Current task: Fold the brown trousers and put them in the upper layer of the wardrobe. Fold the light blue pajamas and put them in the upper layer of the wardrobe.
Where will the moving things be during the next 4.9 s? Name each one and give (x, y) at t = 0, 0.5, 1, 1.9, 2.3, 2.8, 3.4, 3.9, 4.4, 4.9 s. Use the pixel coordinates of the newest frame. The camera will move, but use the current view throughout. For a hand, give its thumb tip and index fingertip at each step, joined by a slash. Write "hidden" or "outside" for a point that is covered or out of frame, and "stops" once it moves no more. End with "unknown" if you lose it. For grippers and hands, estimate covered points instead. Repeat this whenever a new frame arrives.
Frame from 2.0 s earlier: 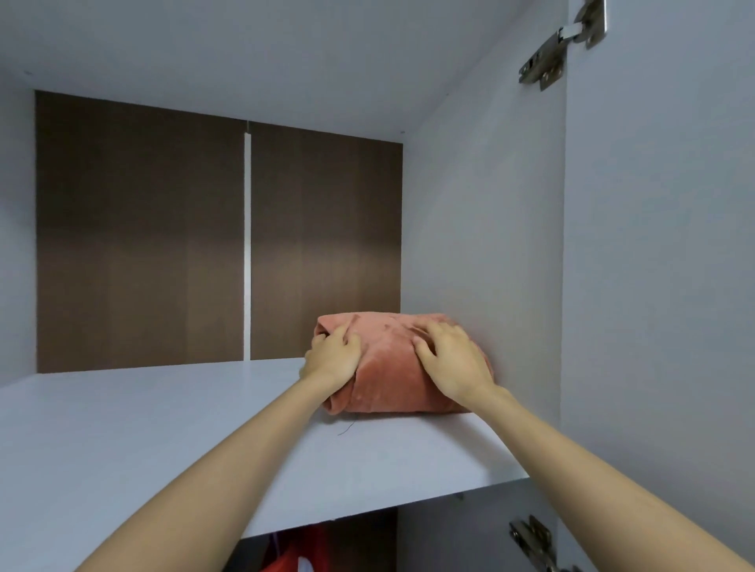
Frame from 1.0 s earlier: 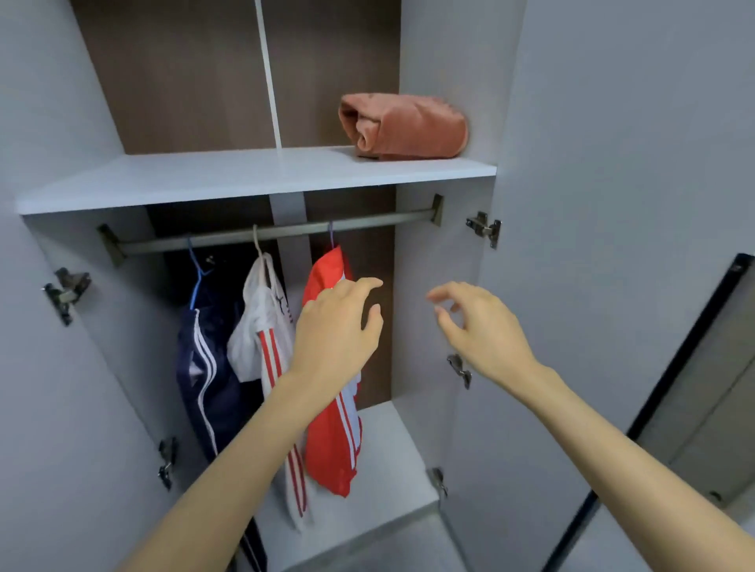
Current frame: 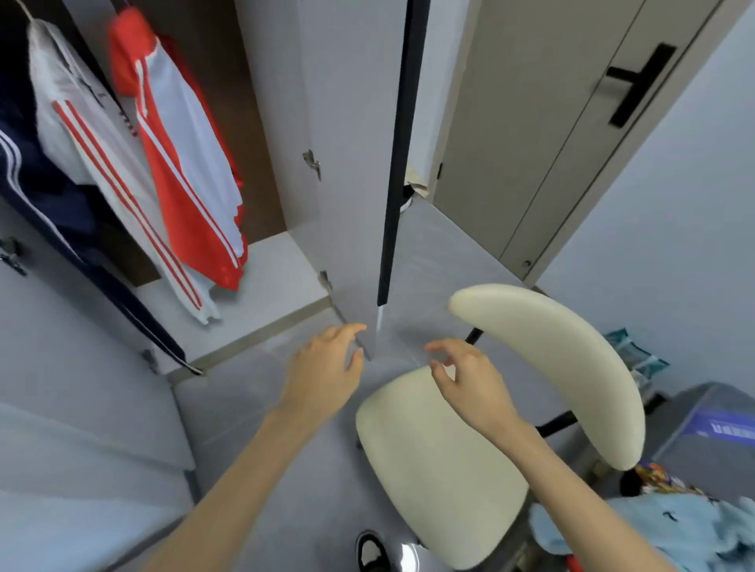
light blue fleece pajama top: (722, 537) (722, 537) (722, 537) outside outside outside outside outside outside outside
left hand: (357, 346)/(362, 321) (465, 469)/(477, 443) (544, 554)/(557, 533) outside outside outside outside (445, 490)/(466, 481) (444, 537)/(437, 498) (463, 540)/(455, 520)
right hand: (435, 360)/(425, 346) (530, 510)/(521, 489) outside/(599, 562) outside outside outside outside (565, 489)/(548, 474) (487, 539)/(487, 514) outside/(513, 553)

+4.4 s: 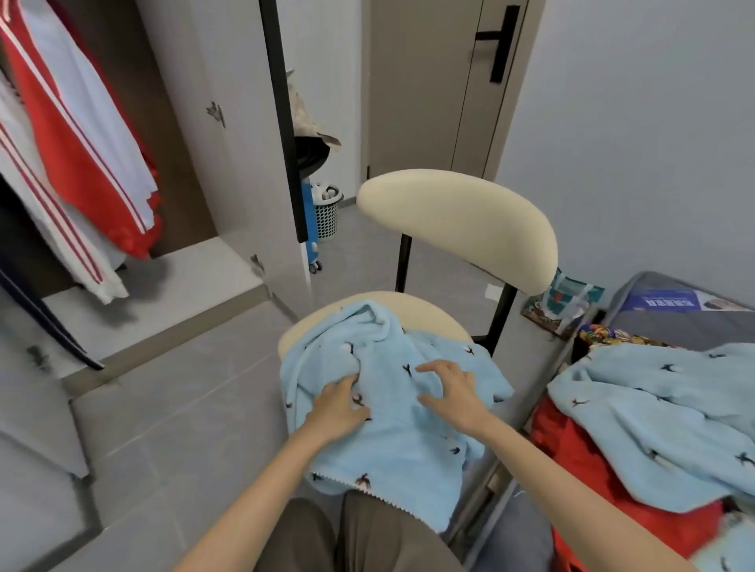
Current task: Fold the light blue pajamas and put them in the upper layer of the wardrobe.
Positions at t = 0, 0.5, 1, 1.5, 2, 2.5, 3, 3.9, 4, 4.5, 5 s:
light blue fleece pajama top: (387, 401) (392, 397) (399, 375) (391, 385) (388, 386) (371, 377) (378, 372) (422, 426) (417, 425) stops
left hand: (370, 404)/(361, 372) (384, 383)/(376, 371) (369, 244)/(355, 232) (377, 369)/(357, 342) (361, 377)/(362, 367) (324, 349)/(318, 325) (363, 432)/(349, 388) (394, 427)/(397, 417) (370, 422)/(369, 401) (357, 432)/(322, 412) (374, 435)/(353, 440)
right hand: (418, 392)/(416, 368) (441, 436)/(457, 416) (474, 261)/(482, 252) (423, 387)/(423, 368) (417, 397)/(424, 399) (373, 294)/(372, 282) (403, 413)/(412, 420) (473, 450)/(471, 429) (448, 441)/(447, 425) (397, 485)/(407, 482) (434, 417)/(428, 414)

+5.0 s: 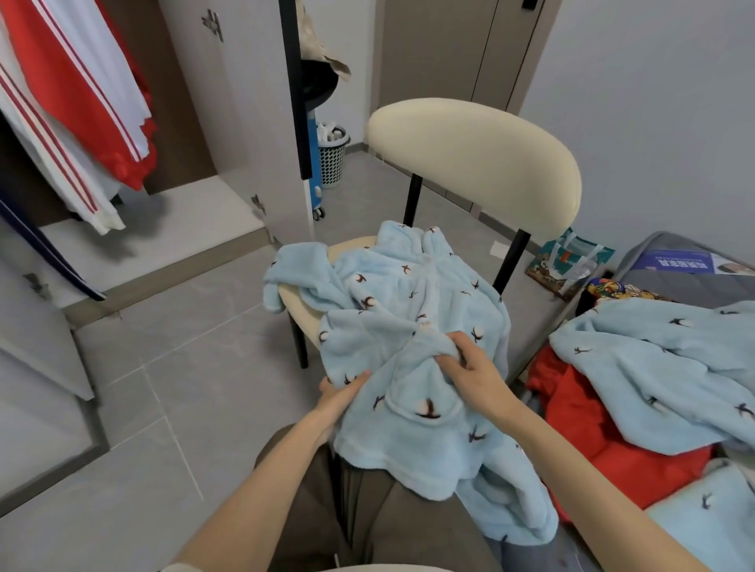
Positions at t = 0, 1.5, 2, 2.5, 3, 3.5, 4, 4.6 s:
light blue fleece pajama top: (413, 360) (405, 394) (414, 399) (412, 399) (414, 410) (411, 425) (396, 373) (399, 345)
left hand: (373, 369)/(352, 376) (318, 428)/(327, 378) (320, 459)/(355, 410) (354, 486)/(377, 410) (335, 462)/(354, 465) (367, 424)/(372, 427) (344, 324)/(347, 331) (310, 314)/(300, 309)
right hand: (437, 352)/(431, 348) (407, 426)/(404, 391) (489, 440)/(462, 398) (426, 488)/(427, 421) (444, 458)/(446, 463) (431, 437)/(422, 436) (394, 343)/(385, 325) (357, 310)/(353, 294)

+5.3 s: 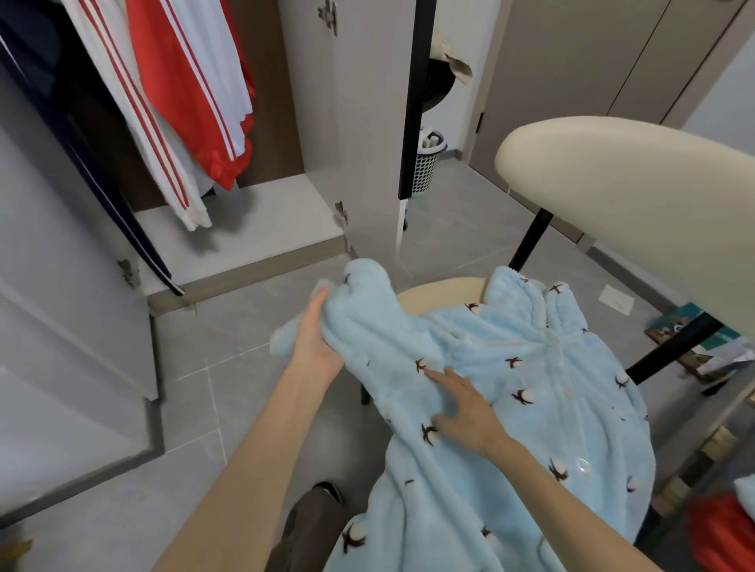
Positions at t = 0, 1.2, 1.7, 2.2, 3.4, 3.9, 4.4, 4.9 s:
light blue fleece pajama top: (495, 436) (528, 481) (532, 471) (525, 452) (494, 435) (488, 428) (494, 429) (489, 414)
left hand: (333, 285)/(356, 287) (520, 467)/(522, 412) (475, 405)/(467, 372) (428, 417)/(432, 399) (420, 400)/(453, 363) (398, 396)/(426, 350) (539, 422)/(547, 370) (551, 402)/(550, 369)
right hand: (438, 413)/(428, 371) (703, 463)/(698, 444) (594, 420)/(586, 417) (446, 345)/(455, 345) (477, 379)/(486, 354) (500, 373)/(498, 353) (633, 420)/(640, 416) (666, 416)/(657, 414)

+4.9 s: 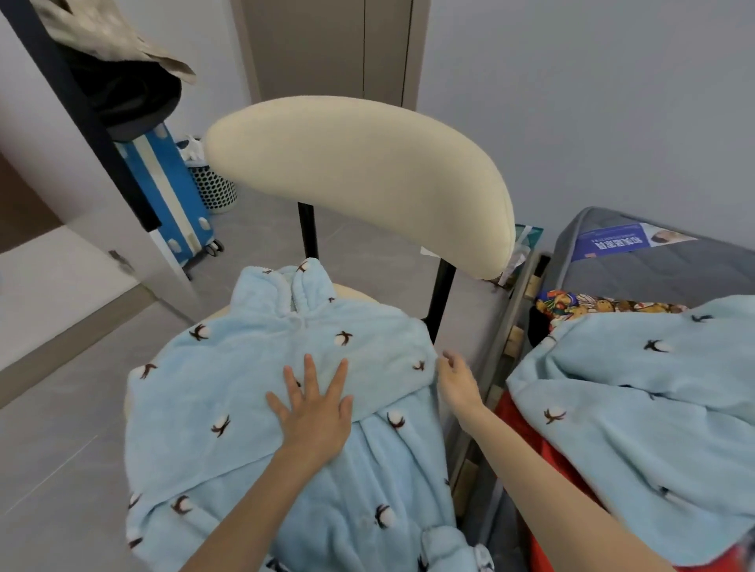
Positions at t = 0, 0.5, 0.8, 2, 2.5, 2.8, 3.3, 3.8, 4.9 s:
light blue fleece pajama top: (301, 430) (289, 431) (295, 431) (304, 439) (324, 466) (329, 480) (300, 482) (315, 477) (287, 477)
left hand: (347, 391)/(340, 357) (345, 397)/(343, 364) (327, 390)/(332, 383) (323, 368)/(314, 358) (417, 387)/(428, 336) (355, 348)/(368, 313) (242, 372)/(257, 355) (256, 378)/(276, 359) (189, 425)/(115, 427)
right hand: (442, 355)/(442, 353) (431, 373)/(433, 387) (372, 371)/(373, 368) (437, 392)/(431, 388) (503, 354)/(494, 341) (432, 388)/(419, 375) (324, 419)/(307, 401) (430, 372)/(419, 380) (359, 420)/(335, 386)

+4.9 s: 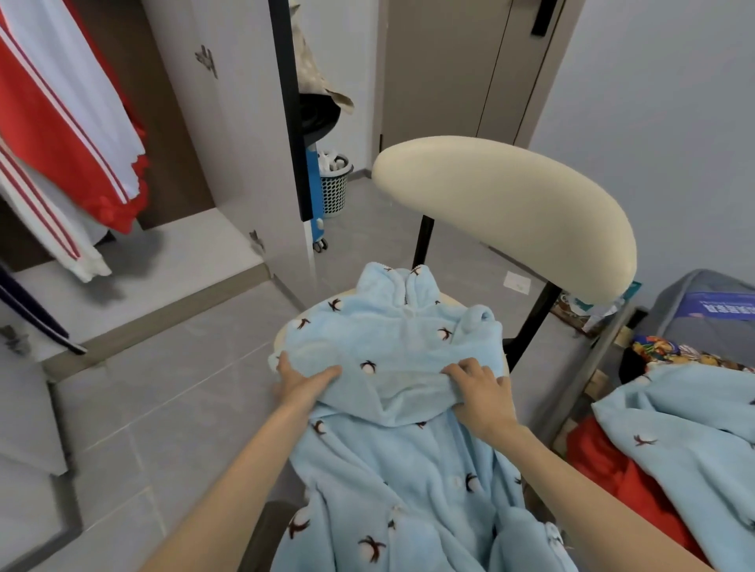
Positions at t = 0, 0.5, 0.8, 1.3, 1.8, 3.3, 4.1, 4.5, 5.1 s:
light blue fleece pajama top: (399, 425) (407, 409) (403, 417) (403, 411) (403, 412) (412, 407) (413, 406) (410, 412) (406, 406)
left hand: (338, 364)/(282, 354) (351, 313)/(350, 301) (323, 344)/(307, 341) (317, 353)/(310, 352) (407, 360)/(402, 329) (460, 327)/(468, 319) (425, 360)/(457, 333) (372, 370)/(410, 345) (392, 362)/(385, 331)
right hand: (461, 398)/(444, 367) (527, 343)/(527, 328) (490, 403)/(479, 373) (516, 384)/(504, 365) (504, 367)/(499, 352) (534, 368)/(536, 364) (502, 394)/(490, 383) (480, 391)/(461, 357) (438, 370)/(444, 339)

